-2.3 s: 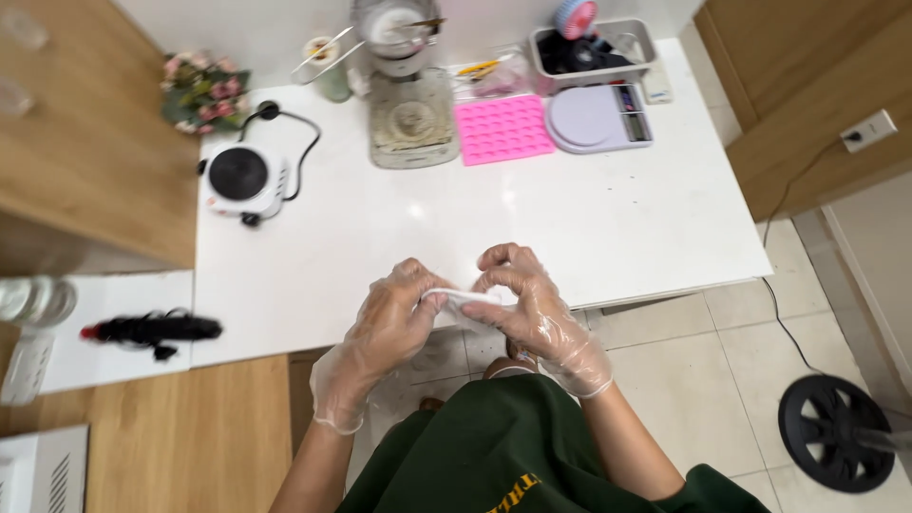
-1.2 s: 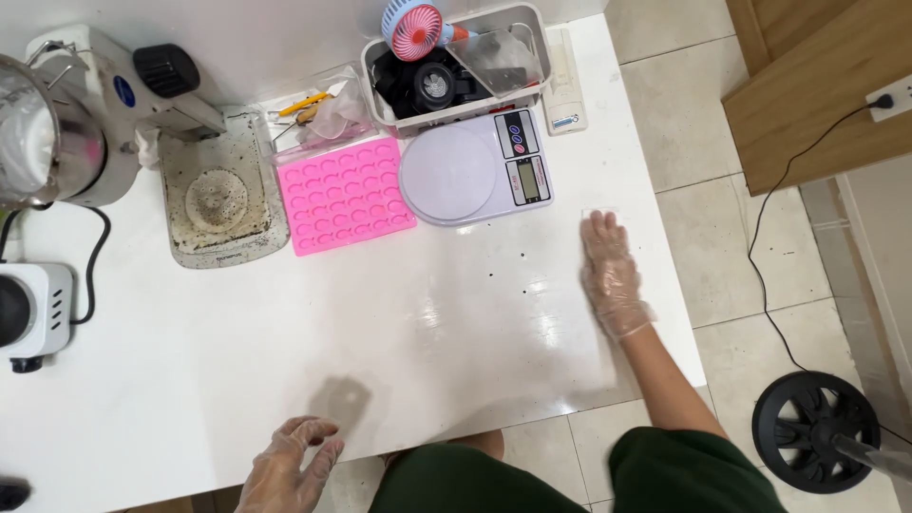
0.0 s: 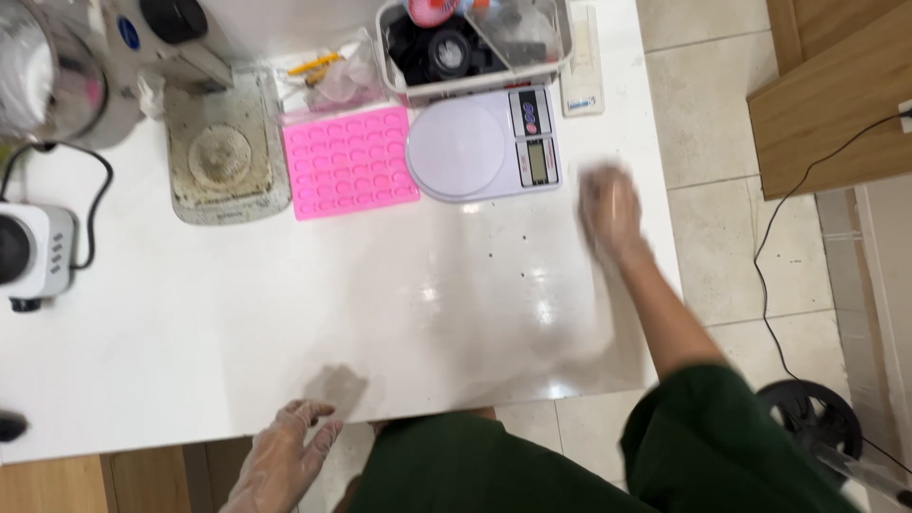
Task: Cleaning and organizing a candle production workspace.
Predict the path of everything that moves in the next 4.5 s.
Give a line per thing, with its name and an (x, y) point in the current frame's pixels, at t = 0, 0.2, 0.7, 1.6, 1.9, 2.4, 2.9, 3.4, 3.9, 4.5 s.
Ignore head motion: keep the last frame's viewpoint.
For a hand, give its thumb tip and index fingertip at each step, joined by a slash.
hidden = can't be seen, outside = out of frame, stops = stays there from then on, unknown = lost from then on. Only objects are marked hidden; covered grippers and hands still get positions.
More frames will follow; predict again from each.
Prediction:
white cleaning wipe: (596, 174) (587, 135) (615, 183) (535, 241) (418, 317) (429, 339) (423, 371) (506, 346) (520, 343) (388, 331)
left hand: (333, 423)/(323, 417) (330, 404)/(322, 395) (374, 399)/(305, 334) (370, 392)/(297, 328) (373, 395)/(304, 327) (372, 391)/(301, 326) (373, 398)/(305, 327) (373, 398)/(301, 330) (371, 397)/(300, 329) (332, 396)/(256, 338)
right hand: (581, 180)/(586, 189) (592, 154)/(589, 155) (627, 214)/(619, 219) (526, 257)/(516, 256) (434, 320)/(428, 305) (445, 335)/(433, 327) (435, 374)/(424, 363) (511, 342)/(510, 341) (537, 350)/(532, 352) (399, 342)/(387, 325)

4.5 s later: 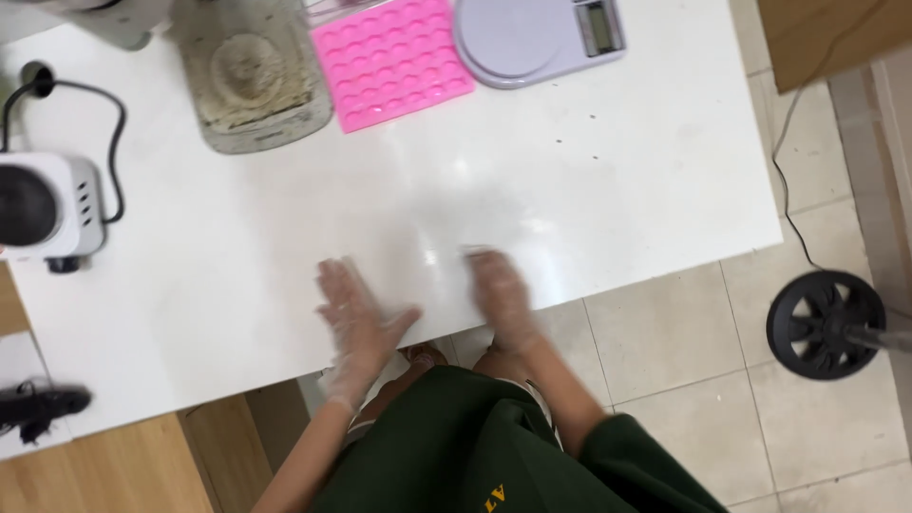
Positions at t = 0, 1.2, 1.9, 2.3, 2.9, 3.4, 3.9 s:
white cleaning wipe: (472, 254) (412, 140) (369, 199) (459, 177) (319, 404) (250, 430) (189, 437)
left hand: (425, 321)/(335, 268) (262, 345)/(181, 345) (250, 347)/(170, 346) (215, 424)/(144, 427) (253, 436)/(287, 394) (234, 434)/(234, 438) (189, 458)/(130, 455)
right hand: (483, 265)/(471, 246) (414, 158)/(411, 187) (379, 210)/(380, 217) (461, 192)/(462, 200) (318, 388)/(319, 385) (242, 418)/(253, 406) (200, 426)/(201, 422)

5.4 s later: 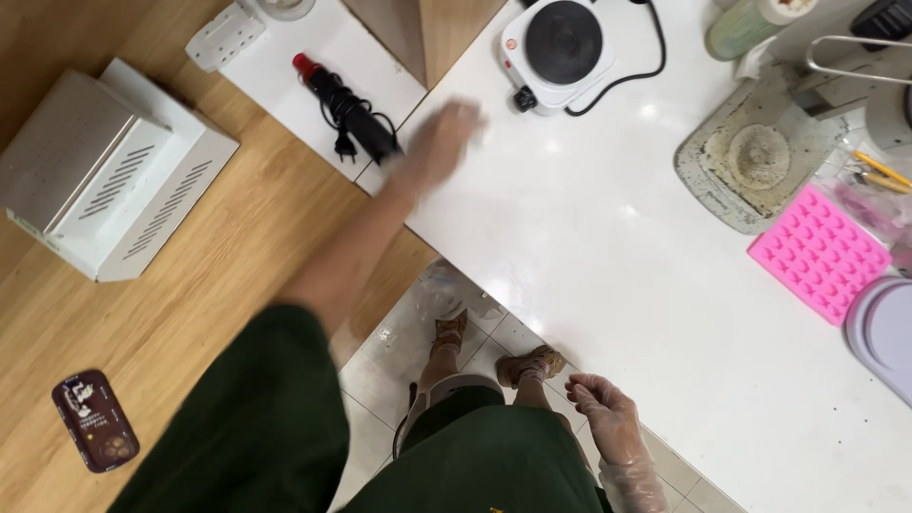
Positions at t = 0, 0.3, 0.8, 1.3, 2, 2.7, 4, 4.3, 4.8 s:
white cleaning wipe: (475, 120) (432, 105) (378, 89) (446, 147) (495, 229) (467, 161) (691, 119) (596, 142) (617, 119)
black heat gun with red nozzle: (351, 114) (341, 97) (345, 92) (333, 109) stops
left hand: (467, 132)/(486, 126) (439, 118)/(434, 113) (382, 95)/(395, 82) (440, 157)/(454, 139) (486, 240)/(485, 216) (468, 162)/(451, 152) (389, 302)/(356, 275) (402, 284)/(366, 249) (394, 275)/(359, 240)
right hand: (579, 386)/(573, 378) (565, 383)/(562, 373) (573, 390)/(573, 383) (581, 388)/(585, 381) (559, 380)/(562, 371) (561, 393)/(564, 387) (689, 123)/(694, 131) (599, 155)/(603, 152) (616, 123)/(609, 131)

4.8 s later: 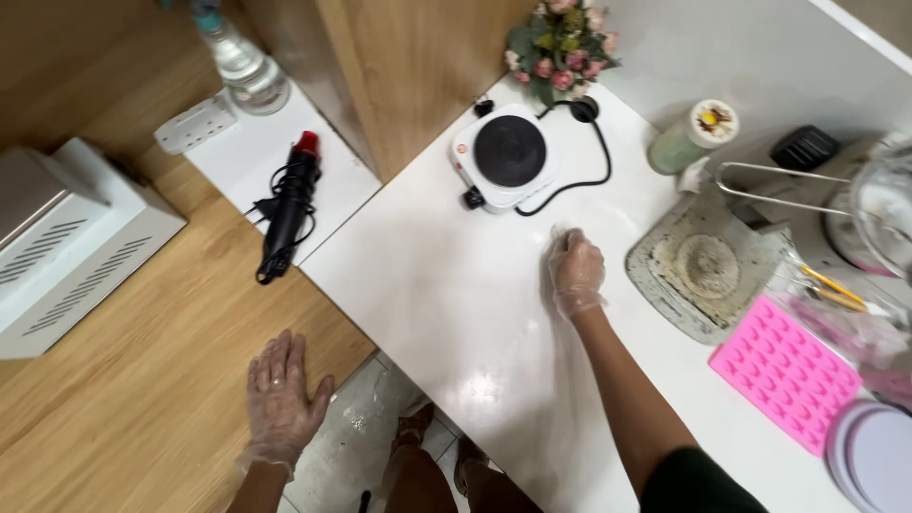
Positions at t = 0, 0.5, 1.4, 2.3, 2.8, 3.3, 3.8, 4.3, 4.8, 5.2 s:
white cleaning wipe: (560, 235) (481, 221) (403, 216) (341, 296) (278, 326) (406, 438) outside outside outside outside
left hand: (330, 377)/(296, 337) (334, 381)/(298, 338) (327, 380)/(289, 337) (327, 379)/(286, 336) (330, 381)/(263, 341) (339, 391)/(287, 333) outside outside outside outside
right hand: (559, 239)/(554, 245) (483, 220)/(484, 221) (401, 217)/(401, 212) (347, 302)/(339, 301) (285, 318)/(271, 322) (401, 450)/(405, 440) (309, 486)/(305, 477) outside outside outside

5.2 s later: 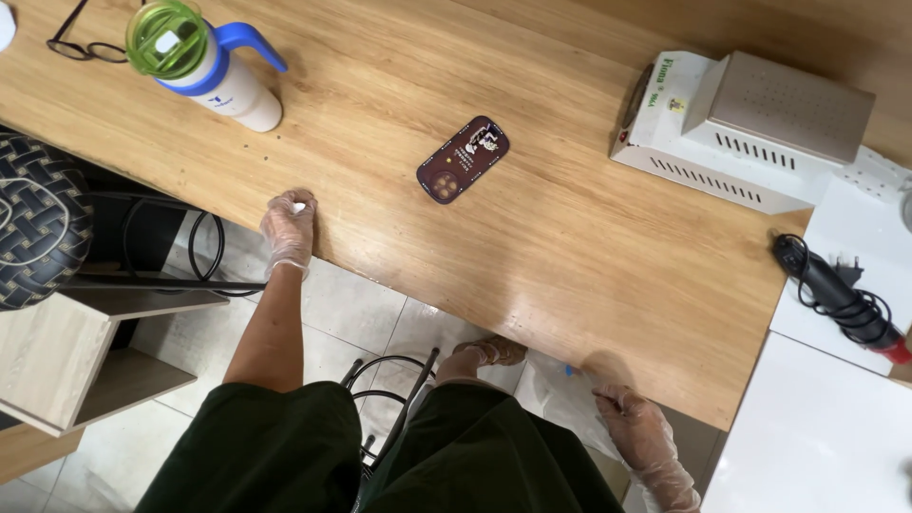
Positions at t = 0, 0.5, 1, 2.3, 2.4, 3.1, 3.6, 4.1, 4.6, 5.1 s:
white cleaning wipe: (299, 207) (334, 226) (319, 223) (344, 222) (346, 220) (411, 240) (436, 236) (397, 239) (566, 282) outside
left hand: (317, 203)/(309, 200) (340, 226)/(348, 225) (338, 215)/(335, 213) (341, 218)/(342, 213) (350, 220)/(347, 216) (425, 240)/(421, 235) (437, 235)/(429, 234) (416, 233)/(417, 232) (588, 263)/(593, 264) outside
right hand: (598, 401)/(599, 392) (592, 397)/(591, 388) (597, 410)/(597, 401) (603, 411)/(604, 402) (608, 413)/(608, 405) (618, 416)/(618, 405) (617, 411)/(617, 402) (620, 419)/(620, 409) (644, 461)/(644, 448) outside

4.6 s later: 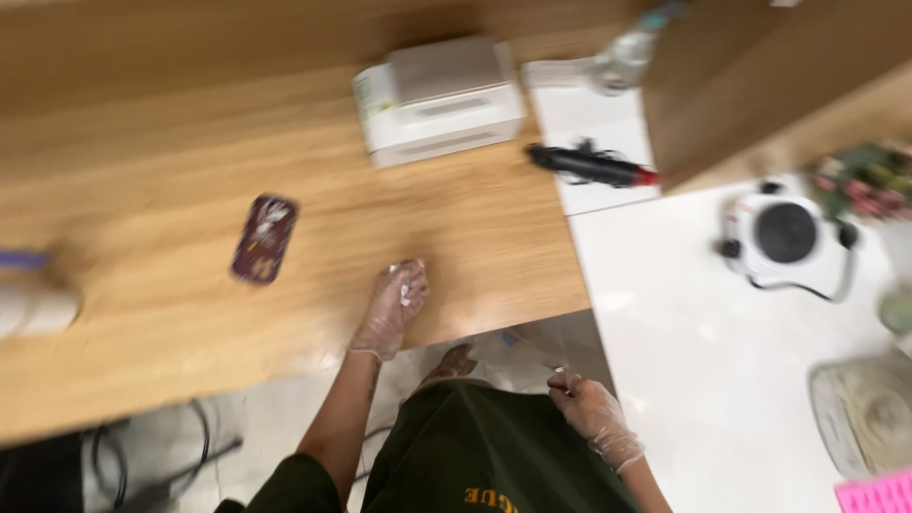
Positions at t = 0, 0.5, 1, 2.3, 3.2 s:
white cleaning wipe: (405, 291) (799, 320) hidden (457, 464) (468, 290)
left hand: (412, 266)/(416, 264) (838, 316)/(830, 322) outside (473, 442)/(476, 472) (454, 252)/(486, 247)
right hand: (556, 392)/(554, 382) outside/(693, 508) outside (685, 441)/(681, 426) (560, 356)/(557, 341)

